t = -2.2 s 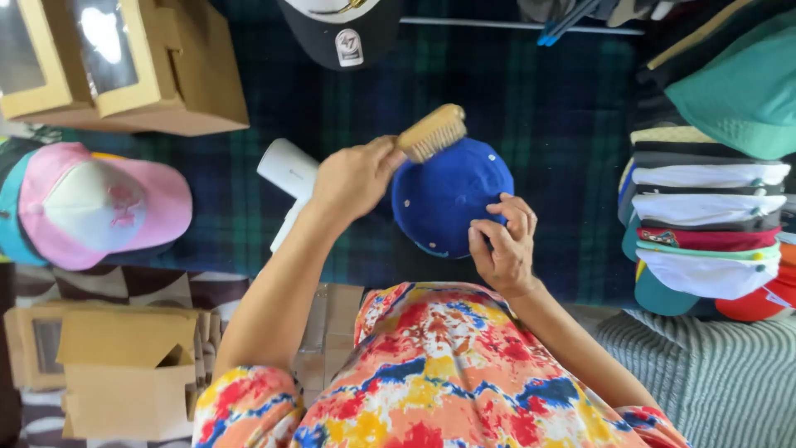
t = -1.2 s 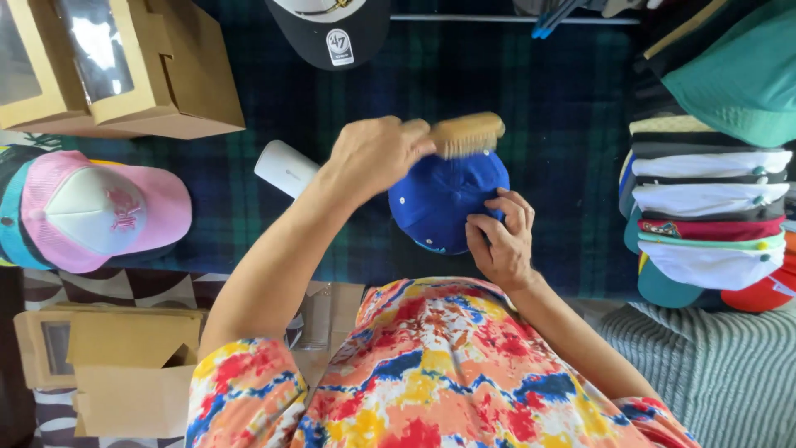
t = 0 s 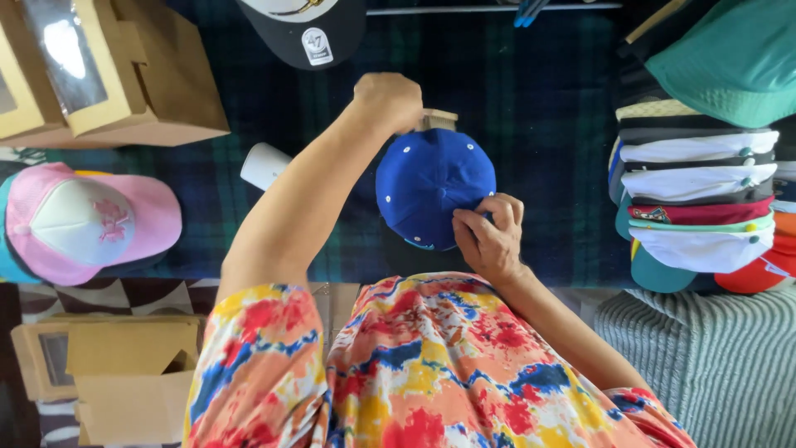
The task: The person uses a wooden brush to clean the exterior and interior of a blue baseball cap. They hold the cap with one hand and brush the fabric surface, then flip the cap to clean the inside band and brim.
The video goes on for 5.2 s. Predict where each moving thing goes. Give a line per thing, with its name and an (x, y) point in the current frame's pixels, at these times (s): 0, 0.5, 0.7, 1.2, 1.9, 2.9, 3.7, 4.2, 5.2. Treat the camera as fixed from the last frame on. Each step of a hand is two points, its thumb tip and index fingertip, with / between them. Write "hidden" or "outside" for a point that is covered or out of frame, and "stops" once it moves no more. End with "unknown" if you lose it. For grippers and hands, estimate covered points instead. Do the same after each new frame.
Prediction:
wooden brush: (435, 119) (367, 148) (440, 192) (369, 213) (409, 210) (510, 191) (391, 246) (430, 274) (445, 268)
left hand: (396, 122)/(398, 126) (347, 178)/(338, 182) (409, 233)/(401, 204) (375, 252)/(371, 250) (414, 289)/(414, 261) (396, 243)/(396, 237) (356, 237)/(393, 250) (386, 231)/(401, 239) (392, 242)/(395, 243)
right hand: (456, 217)/(457, 214) (457, 219)/(454, 211) (456, 219)/(459, 212) (460, 228)/(460, 218) (427, 271)/(423, 246) (517, 219)/(506, 230) (415, 274)/(432, 268) (461, 293)/(466, 280) (473, 279)/(479, 275)

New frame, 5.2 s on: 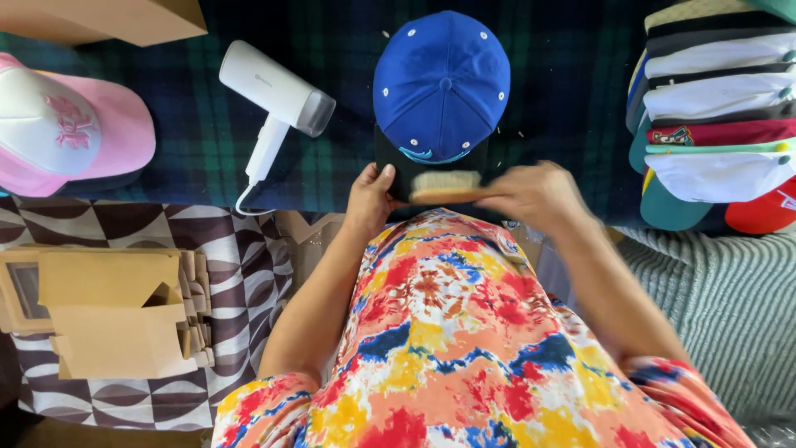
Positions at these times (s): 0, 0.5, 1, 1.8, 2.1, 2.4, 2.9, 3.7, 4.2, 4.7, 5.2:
wooden brush: (448, 189) (460, 182) (497, 98) (385, 170) (522, 162) (424, 204) (408, 174) (479, 121) (477, 103) (539, 79) (517, 33)
left hand: (390, 166)/(393, 168) (394, 171)/(395, 171) (392, 171)/(393, 171) (335, 164)/(381, 171) (388, 169)/(388, 170) (391, 162)/(393, 167) (395, 175)/(394, 171) (383, 162)/(367, 154) (464, 155)/(460, 120) stops
right hand: (477, 200)/(485, 197) (490, 200)/(504, 196) (520, 127)/(537, 136) (423, 203)/(430, 194) (543, 193)/(546, 189) (457, 217)/(461, 209) (445, 185)/(450, 180) (504, 158)/(521, 142) (497, 151)/(509, 122) (543, 129)/(552, 107) (535, 85)/(545, 59)

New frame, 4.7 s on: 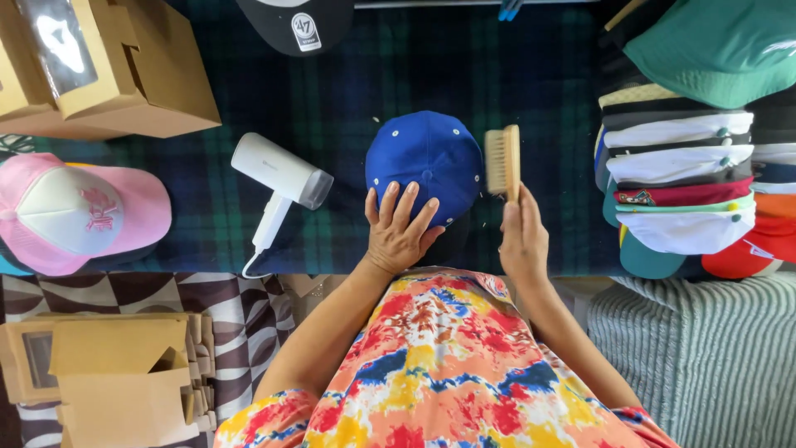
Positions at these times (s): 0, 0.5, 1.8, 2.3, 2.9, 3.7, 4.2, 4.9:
wooden brush: (504, 162) (481, 127) (496, 154) (491, 163) (439, 164) (482, 109) (448, 135) (397, 102)
left hand: (443, 229)/(437, 198) (445, 227)/(440, 198) (445, 228)/(440, 199) (443, 229)/(438, 199) (416, 189)/(398, 216) (466, 105)/(439, 115) (423, 137)/(389, 146) (377, 103)/(362, 115)
right hand: (511, 204)/(518, 183) (500, 169)/(507, 146) (506, 187)/(499, 179) (504, 188)/(498, 182) (432, 226)/(428, 213) (416, 213)/(416, 209) stops

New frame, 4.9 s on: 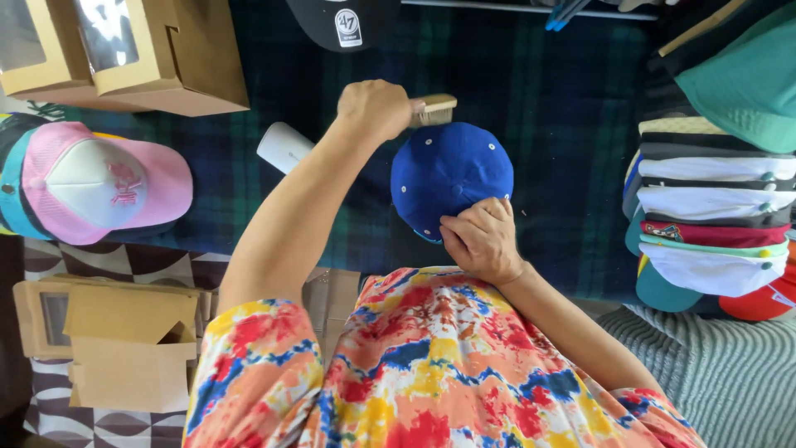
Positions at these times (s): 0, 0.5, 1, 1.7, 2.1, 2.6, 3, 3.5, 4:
wooden brush: (432, 111) (386, 141) (396, 189) (400, 174) (456, 190) (432, 187) (399, 143) (428, 104) (486, 103)
left hand: (410, 110)/(393, 120) (368, 156)/(350, 178) (391, 230)/(372, 246) (389, 214)/(384, 222) (431, 225)/(409, 228) (411, 229)/(396, 229) (383, 181)/(370, 189) (403, 116)/(386, 127) (468, 91)/(437, 112)
right hand: (442, 224)/(443, 223) (438, 227)/(438, 224) (484, 219)/(490, 223) (476, 211)/(487, 218) stops

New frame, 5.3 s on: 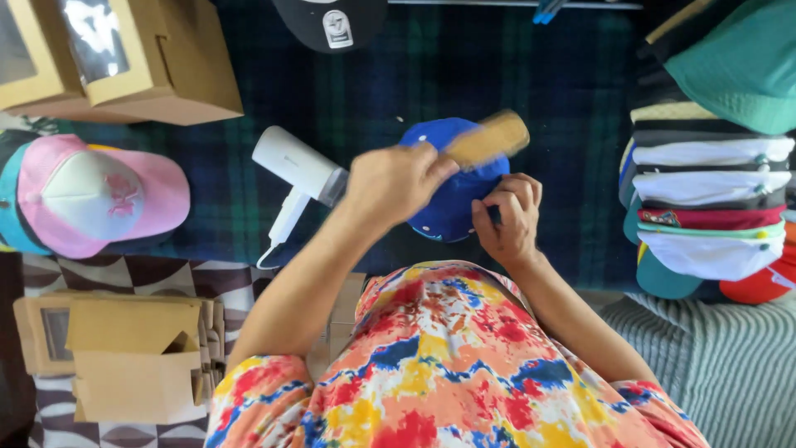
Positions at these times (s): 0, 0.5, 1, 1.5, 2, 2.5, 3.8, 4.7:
wooden brush: (486, 141) (409, 158) (370, 177) (423, 170) (486, 103) (512, 129) (519, 199) (519, 163)
left hand: (455, 163)/(423, 167) (387, 203)/(380, 216) (407, 213)/(411, 212) (426, 226)/(425, 207) (419, 244)/(406, 233) stops
right hand: (473, 201)/(486, 204) (479, 197)/(486, 203) (416, 262)/(424, 231) (455, 225)/(456, 182) (514, 139)/(517, 118) (539, 166)/(538, 153) (520, 238)/(505, 243) (524, 195)/(510, 216)

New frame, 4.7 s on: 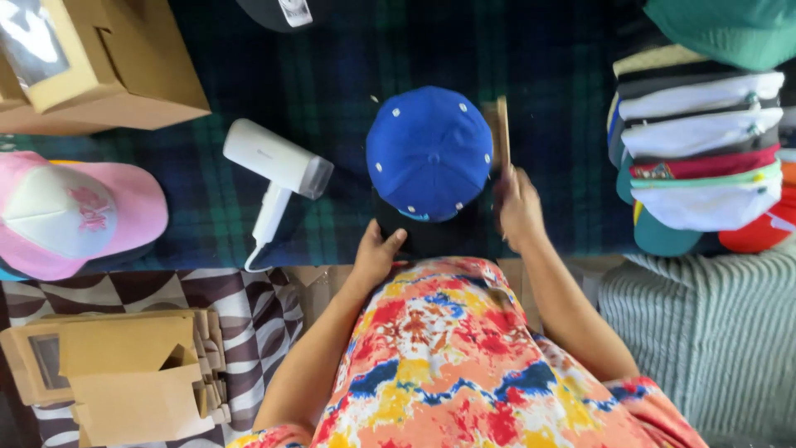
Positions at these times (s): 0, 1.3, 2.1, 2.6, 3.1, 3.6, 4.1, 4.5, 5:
wooden brush: (500, 134) (459, 180) (462, 244) (437, 252) (429, 263) (367, 225) (347, 207) (363, 183) (363, 196)
left hand: (402, 229)/(394, 218) (404, 232)/(395, 221) (393, 229)/(396, 224) (437, 290)/(439, 275) (414, 283)/(398, 290) (341, 250)/(336, 247) (333, 233)/(319, 234) (351, 215)/(332, 227) (360, 229)/(362, 238)
right hand: (509, 167)/(497, 191) (480, 215)/(494, 218) (488, 258)/(499, 252) (468, 282)/(481, 274) (473, 226)/(471, 212) (466, 221)/(465, 217) stops

